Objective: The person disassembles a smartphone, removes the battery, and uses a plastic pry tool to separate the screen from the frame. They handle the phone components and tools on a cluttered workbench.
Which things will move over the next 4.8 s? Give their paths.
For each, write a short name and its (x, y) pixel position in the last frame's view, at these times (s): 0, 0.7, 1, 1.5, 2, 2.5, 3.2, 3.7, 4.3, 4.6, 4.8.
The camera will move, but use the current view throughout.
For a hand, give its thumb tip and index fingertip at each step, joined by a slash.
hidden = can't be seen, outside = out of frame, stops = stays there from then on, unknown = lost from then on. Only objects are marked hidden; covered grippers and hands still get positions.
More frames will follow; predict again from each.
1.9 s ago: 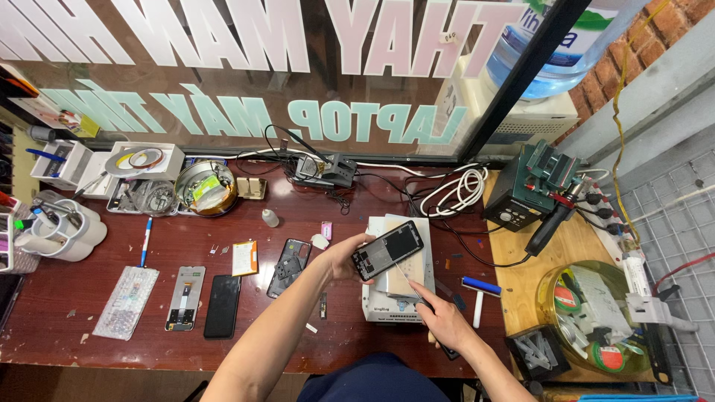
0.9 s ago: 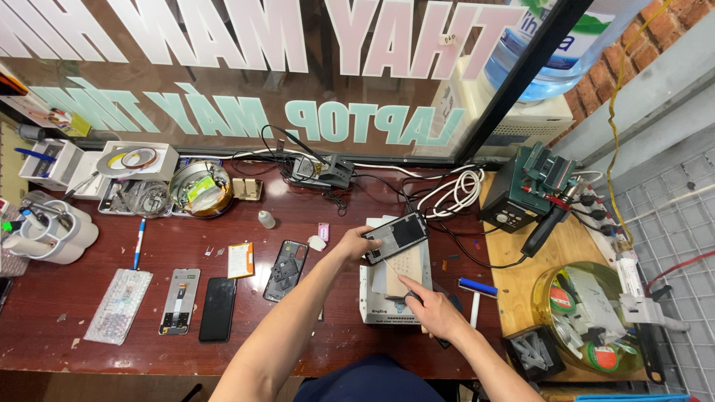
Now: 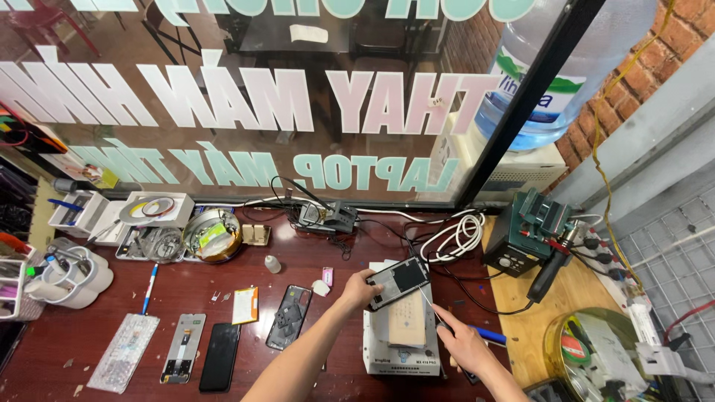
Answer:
phone mid-frame: (397, 283) (399, 279) (399, 278) (399, 278) (397, 281) (381, 300) (390, 286) (385, 287) (400, 290) (405, 318) (405, 324)
black rotary glue-removal tool: (445, 328) (450, 330) (438, 334) (422, 345) (421, 349) (449, 357) (444, 356) (440, 351) (438, 324) (443, 319) (445, 317)
left hand: (382, 285)/(379, 275) (386, 283)/(382, 271) (386, 284)/(382, 272) (385, 283)/(381, 273) (385, 285)/(385, 277) (362, 304)/(363, 289) (362, 275)/(374, 260) (360, 281)/(368, 263) (394, 313)/(397, 306) (386, 293)/(380, 271) (387, 303)/(391, 292)
right hand: (439, 328)/(431, 304) (442, 327)/(435, 302) (433, 332)/(426, 307) (414, 341)/(404, 317) (414, 340)/(407, 316) (440, 353)/(434, 324) (440, 358)/(429, 330) (434, 351)/(427, 322) (416, 325)/(437, 298) (428, 337)/(431, 292) (432, 338)/(430, 289)

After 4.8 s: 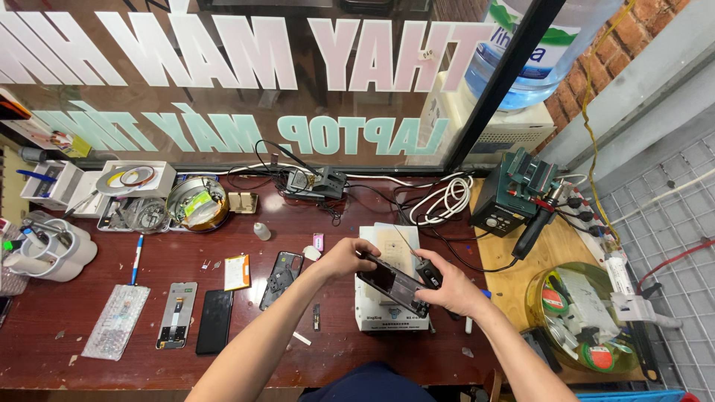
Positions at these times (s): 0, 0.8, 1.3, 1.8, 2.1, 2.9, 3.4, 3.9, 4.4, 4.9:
phone mid-frame: (392, 285) (388, 254) (389, 251) (386, 253) (386, 254) (398, 261) (373, 236) (369, 240) stops
black rotary glue-removal tool: (430, 275) (446, 302) (426, 306) (404, 317) (390, 325) (438, 328) (423, 313) (410, 321) (404, 321) (399, 321)
left hand: (374, 266)/(377, 255) (367, 253)/(365, 247) (367, 252)/(364, 247) (365, 252)/(361, 248) (366, 253)/(362, 248) (378, 259)/(377, 257) (367, 262)/(359, 259) (368, 268)/(357, 267) stops
right hand: (418, 295)/(416, 250) (438, 295)/(433, 275) (420, 303)/(414, 282) (399, 312)/(393, 289) (380, 319)/(375, 295) (432, 312)/(428, 291) (415, 309)/(411, 287) (402, 315)/(397, 292) (398, 317)/(394, 294) (393, 319)/(389, 295)

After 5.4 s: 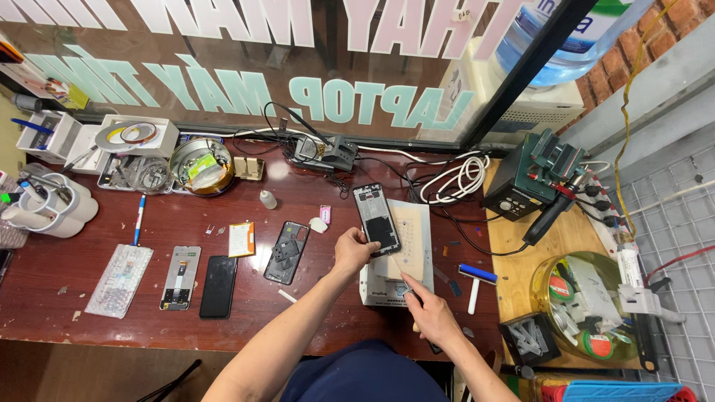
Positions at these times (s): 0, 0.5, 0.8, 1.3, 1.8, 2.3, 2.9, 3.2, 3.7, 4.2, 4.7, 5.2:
phone mid-frame: (377, 219) (375, 220) (376, 220) (376, 219) (392, 213) (405, 230) (404, 230) (405, 229) (405, 229) (407, 230) (407, 229) (401, 223)
black rotary glue-removal tool: (414, 300) (405, 300) (400, 300) (413, 303) (422, 303) (438, 296) (427, 296) (429, 293) (416, 302) (442, 292) (446, 286) (474, 276)
left hand: (378, 245)/(364, 245) (377, 245)/(363, 246) (377, 245)/(364, 246) (376, 245)/(365, 244) (380, 235)/(378, 231) (381, 234)/(382, 224) (382, 232)/(383, 222) (382, 231)/(383, 221) (383, 231)/(384, 221) (385, 231)/(386, 220) (384, 231)/(385, 221) (381, 229)/(384, 226)
right hand: (406, 296)/(403, 272) (398, 298)/(392, 274) (392, 296)/(385, 274) (405, 296)/(398, 274) (415, 296)/(409, 274) (428, 286)/(424, 263) (418, 291)/(412, 270) (420, 287)/(414, 266) (408, 296)/(401, 273) (432, 284)/(428, 262) (438, 280)/(434, 258) (465, 271)/(467, 249)

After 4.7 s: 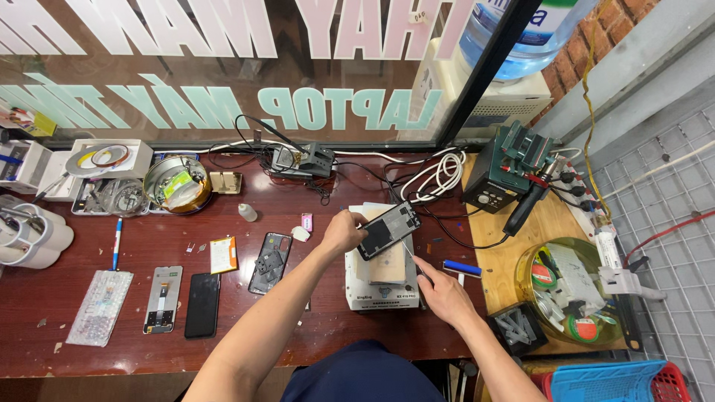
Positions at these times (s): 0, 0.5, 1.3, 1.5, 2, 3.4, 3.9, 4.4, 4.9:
phone mid-frame: (388, 230) (382, 224) (376, 243) (376, 243) (376, 243) hidden hidden hidden hidden
black rotary glue-removal tool: (428, 284) (453, 272) (393, 296) (375, 304) (318, 305) (176, 309) (118, 316) (96, 288) (94, 269)
left hand: (365, 234)/(365, 224) (362, 232)/(364, 229) (337, 271)/(338, 270) (311, 284)/(311, 281) (249, 281)/(251, 279) (142, 294)/(144, 301) (38, 310)/(41, 325) (25, 316)/(27, 319) outside
right hand: (419, 278)/(415, 256) (444, 267)/(445, 245) (378, 285)/(366, 273) (359, 296)/(346, 285) (307, 309)/(297, 299) (160, 315)/(158, 298) (94, 302)/(111, 288) (77, 270)/(100, 266) (77, 258)/(101, 244)

